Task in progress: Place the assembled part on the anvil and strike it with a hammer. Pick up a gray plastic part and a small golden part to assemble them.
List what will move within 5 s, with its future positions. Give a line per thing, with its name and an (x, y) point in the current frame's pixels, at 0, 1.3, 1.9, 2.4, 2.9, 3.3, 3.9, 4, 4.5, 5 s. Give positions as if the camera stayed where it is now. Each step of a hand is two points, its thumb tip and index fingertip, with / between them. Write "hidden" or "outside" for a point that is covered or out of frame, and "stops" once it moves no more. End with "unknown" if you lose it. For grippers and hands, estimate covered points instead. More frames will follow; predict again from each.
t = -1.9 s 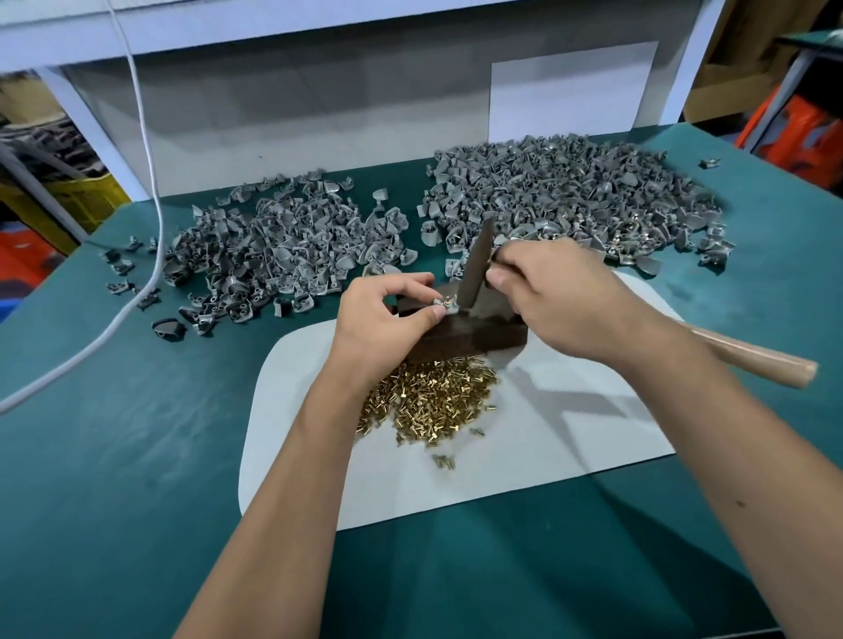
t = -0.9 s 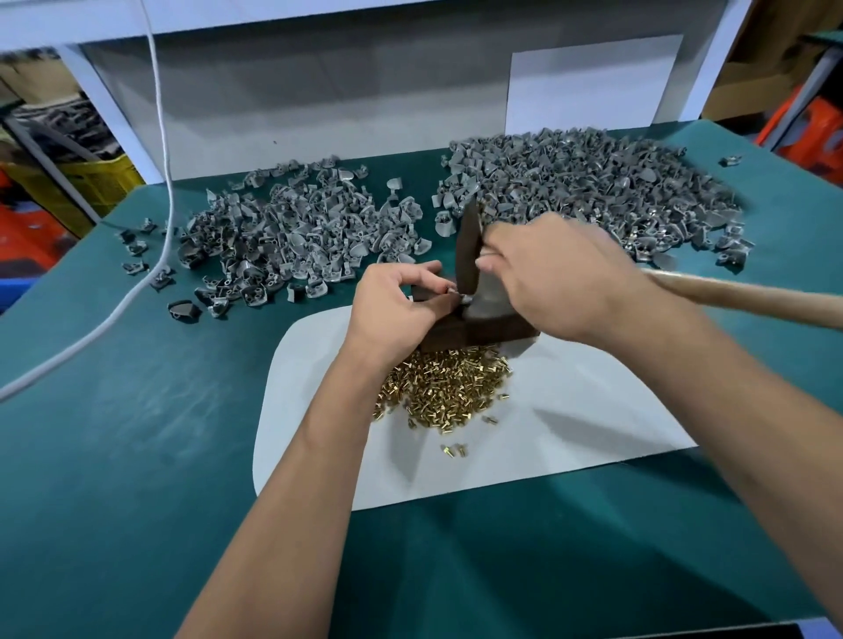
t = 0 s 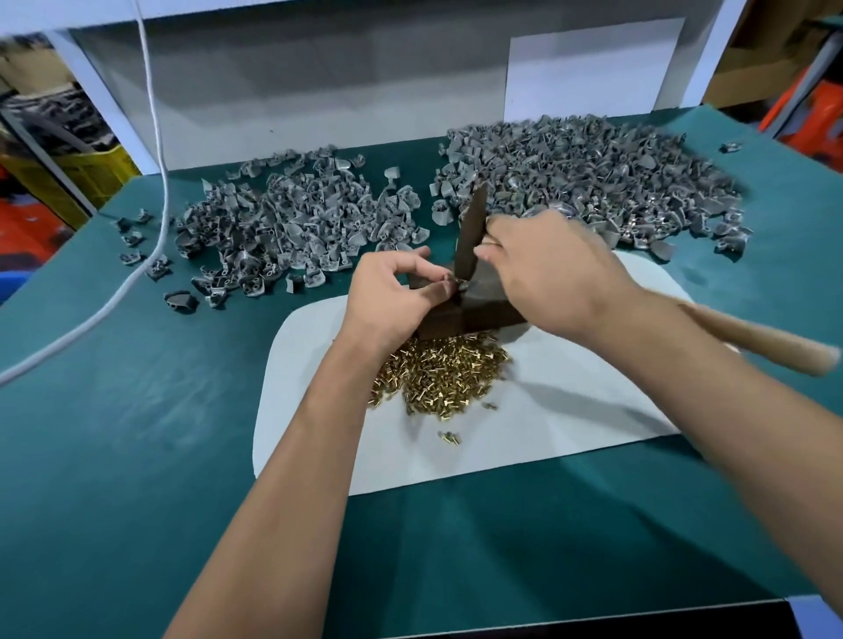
gray plastic part: (458, 283) (476, 269) (506, 250) hidden hidden hidden hidden hidden hidden hidden
gray plastic part: hidden hidden hidden hidden (371, 262) (363, 252) (428, 240) (441, 245) (470, 263) (485, 260)
small brass rivet: hidden hidden hidden hidden hidden hidden hidden (459, 269) (475, 270) (488, 268)
left hand: (452, 289)/(453, 277) (381, 255)/(387, 256) (380, 284)/(407, 240) (392, 290)/(390, 284) (353, 275)/(381, 253) (375, 255)/(370, 239) (430, 263)/(432, 231) (441, 267)/(442, 235) (467, 283)/(464, 259) (475, 279)/(480, 264)
right hand: (477, 240)/(488, 248) (474, 281)/(475, 260) (490, 260)/(498, 231) (405, 354)/(403, 345) (434, 418)/(432, 405) (420, 372)/(433, 375) (446, 296)/(458, 292) (460, 280)/(463, 272) (479, 271)/(494, 239) (500, 275)/(505, 238)

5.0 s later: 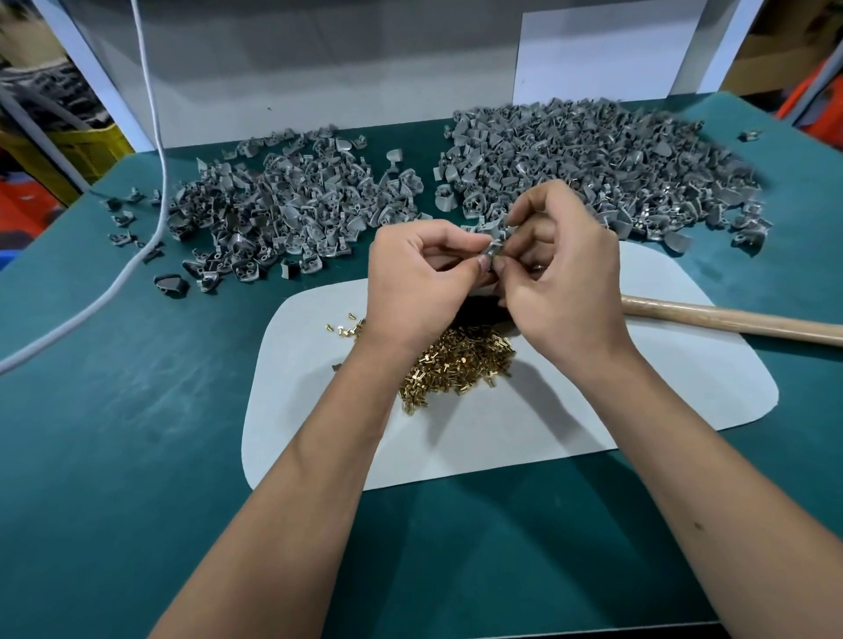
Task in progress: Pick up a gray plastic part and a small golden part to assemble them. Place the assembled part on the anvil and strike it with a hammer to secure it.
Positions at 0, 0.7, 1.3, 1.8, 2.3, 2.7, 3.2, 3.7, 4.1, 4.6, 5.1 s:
hammer with wooden handle: (698, 316) (698, 316) (698, 316) (698, 316) (698, 316) (698, 316) (698, 316) (698, 316) (698, 316) (716, 319) (691, 308)
gray plastic part: (491, 249) (488, 238) (487, 239) (489, 246) (489, 233) (493, 230) (486, 238) (488, 247) (485, 256) (474, 274) (475, 276)
left hand: (480, 269)/(485, 253) (481, 259)/(482, 234) (487, 267)/(477, 233) (494, 270)/(482, 241) (476, 250)/(481, 236) (474, 245)/(483, 224) (482, 270)/(476, 238) (487, 281)/(480, 250) (476, 257)/(476, 254) (462, 278)/(464, 263) (465, 278)/(467, 269)
right hand: (507, 264)/(513, 225) (506, 235)/(502, 231) (504, 237)/(501, 238) (507, 249)/(497, 251) (505, 239)/(497, 236) (511, 232)/(508, 234) (503, 241)/(500, 245) (502, 254)/(497, 258) (500, 255)/(490, 254) (582, 311)/(599, 305) (521, 227)/(537, 270)

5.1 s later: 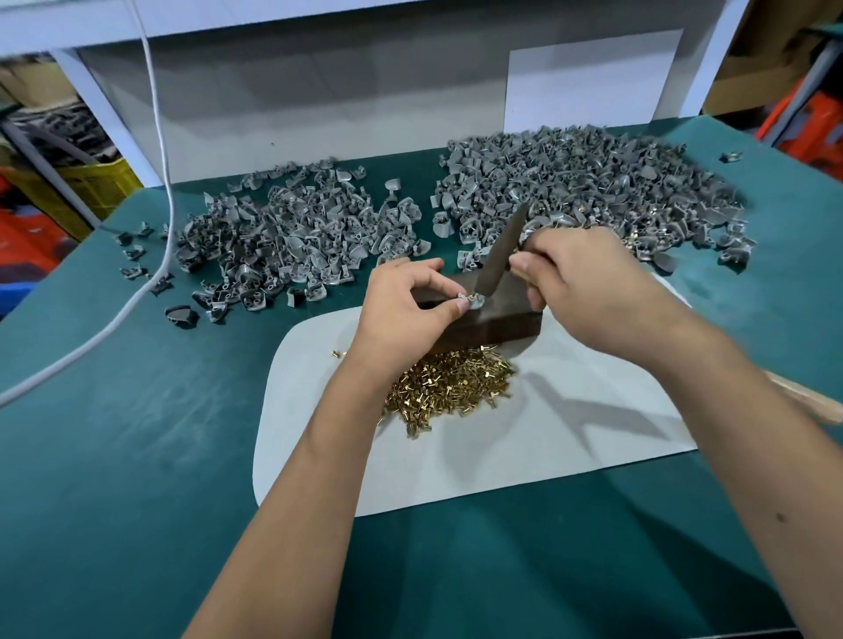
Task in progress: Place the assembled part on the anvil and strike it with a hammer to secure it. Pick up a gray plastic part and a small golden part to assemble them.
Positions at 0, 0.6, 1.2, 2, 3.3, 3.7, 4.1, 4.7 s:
hammer with wooden handle: (672, 332) (666, 325) (673, 312) (680, 308) (717, 317) (711, 338) (685, 334) (685, 334)
gray plastic part: (473, 300) (472, 301) (473, 296) (471, 300) (469, 296) (472, 295) (473, 282) (482, 272)
left hand: (464, 303)/(466, 295) (461, 303)/(458, 294) (464, 300)/(462, 293) (460, 304)/(462, 296) (459, 296)/(468, 291) (461, 291)/(470, 287) (460, 285)/(467, 274) (484, 291)/(476, 260)
right hand: (515, 255)/(531, 295) (484, 247)/(493, 259) (501, 212)/(505, 227) (489, 248)/(506, 271) (556, 283)/(567, 282) (541, 284)/(555, 288) (472, 291)/(479, 273) (492, 280)/(497, 259)

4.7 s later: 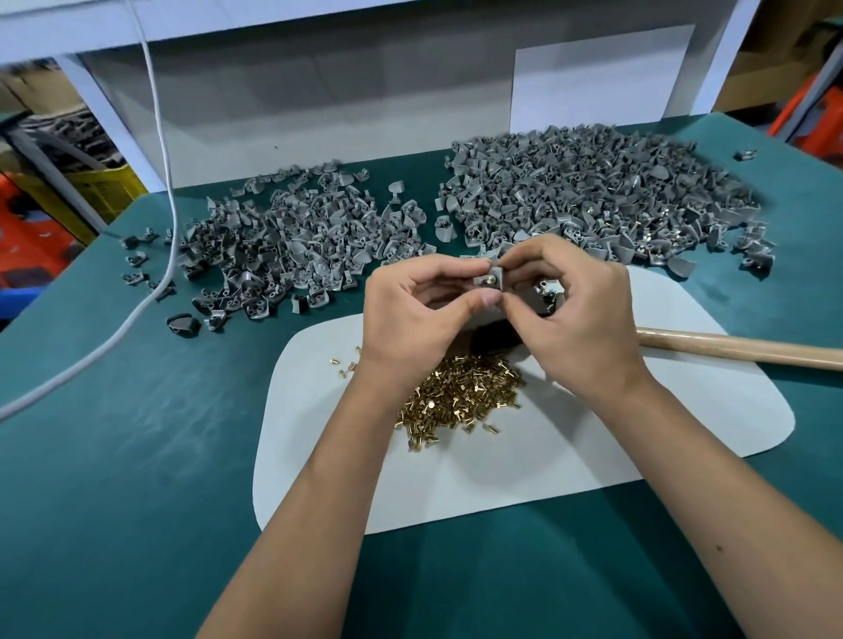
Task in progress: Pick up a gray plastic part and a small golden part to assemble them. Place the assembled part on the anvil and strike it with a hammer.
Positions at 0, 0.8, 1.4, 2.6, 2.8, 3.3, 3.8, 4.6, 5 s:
hammer with wooden handle: (705, 344) (705, 344) (724, 347) (727, 300) (736, 324) (707, 366) (645, 377) stops
gray plastic part: (490, 279) (496, 279) (478, 306) (478, 305) (483, 304) (478, 297) (485, 258) hidden hidden
gray plastic part: hidden hidden hidden hidden hidden hidden hidden (320, 288) (364, 276)
left hand: (492, 299)/(484, 266) (483, 277)/(488, 271) (472, 303)/(469, 291) (465, 308)/(469, 298) (470, 308)/(475, 303) (465, 302)/(471, 301) (366, 281)/(377, 278) (340, 296)/(321, 271) (381, 292)/(363, 271)
right hand: (501, 287)/(505, 265) (492, 283)/(503, 270) (579, 349)/(588, 330) (519, 265)/(527, 277) (577, 318)/(575, 308) (557, 327)/(569, 324) (490, 260)/(486, 253) (368, 417)/(359, 422) (410, 373)/(404, 383)

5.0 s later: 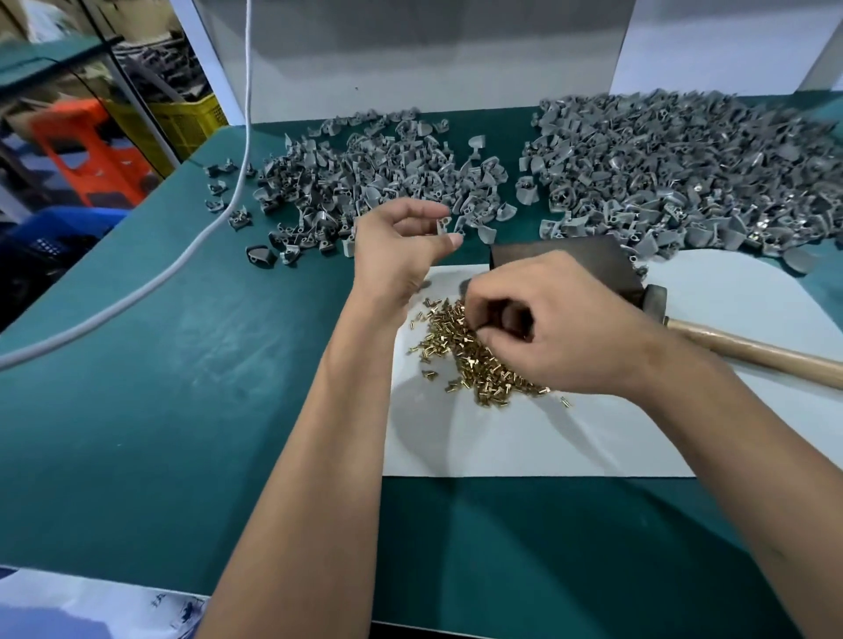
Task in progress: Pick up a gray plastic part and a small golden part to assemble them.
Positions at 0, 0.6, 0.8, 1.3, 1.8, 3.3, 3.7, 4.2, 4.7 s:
gray plastic part: (445, 227) (551, 230) (566, 252) (573, 246) (571, 243) (584, 233) (587, 242) (593, 236) (593, 244)
small brass rivet: hidden hidden (574, 263) (579, 241) (578, 245) hidden hidden hidden hidden
left hand: (460, 246)/(446, 222) (549, 256)/(542, 219) (560, 282)/(565, 237) (564, 271)/(567, 235) (569, 273)/(566, 229) (576, 252)/(574, 229) (574, 270)/(580, 233) (582, 260)/(583, 232) (579, 269)/(586, 247)
right hand: (489, 329)/(482, 337) (579, 256)/(575, 262) (581, 263)/(569, 261) (588, 244)/(579, 246) (588, 242)/(579, 242) (600, 244)/(595, 241) (608, 243)/(606, 243) (614, 232)/(606, 237) (605, 248)/(601, 247)

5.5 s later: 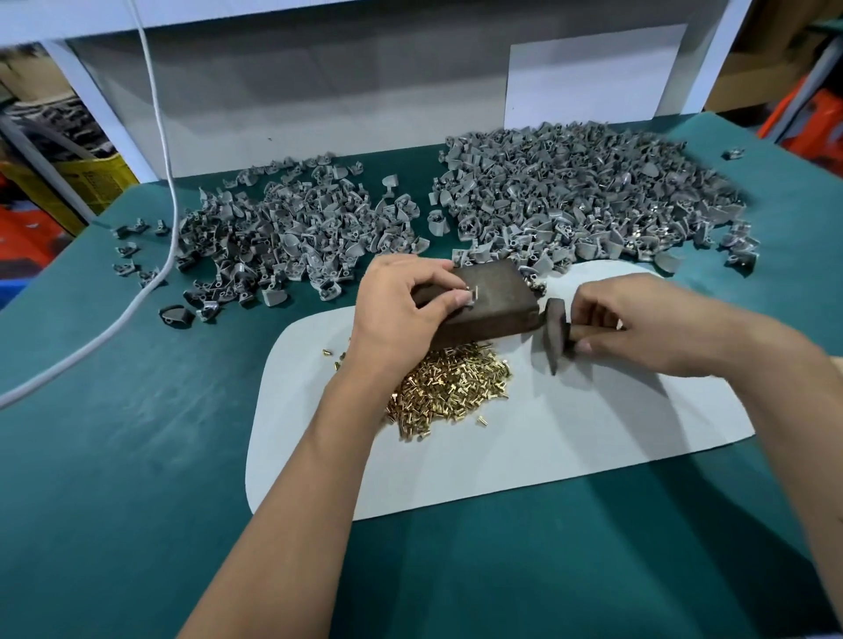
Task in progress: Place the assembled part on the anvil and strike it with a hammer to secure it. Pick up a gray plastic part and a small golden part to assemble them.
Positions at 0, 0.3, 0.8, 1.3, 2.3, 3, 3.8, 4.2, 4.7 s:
hammer with wooden handle: (705, 353) (708, 313) (652, 324) (672, 300) (665, 314) (734, 322) (647, 346) stops
gray plastic part: (469, 295) (466, 295) (463, 298) (465, 296) (466, 298) (471, 296) (559, 242) (580, 280) (580, 280)
gray plastic part: (274, 296) (274, 296) (274, 296) (274, 296) (274, 296) (274, 296) (274, 296) (303, 296) (337, 296)
left hand: (467, 294)/(464, 286) (458, 302)/(455, 287) (457, 304)/(459, 296) (457, 306)/(456, 298) (458, 305)/(460, 294) (457, 299)/(461, 293) (357, 271)/(360, 265) (326, 305)/(342, 292) (327, 302)/(344, 280)
right hand: (575, 345)/(584, 336) (563, 257)/(579, 288) (491, 260)/(506, 274) (508, 221)/(514, 230) (502, 225)/(513, 239) (580, 338)/(582, 322) (539, 253)/(540, 224) (386, 381)/(385, 362) (367, 403)/(371, 403)

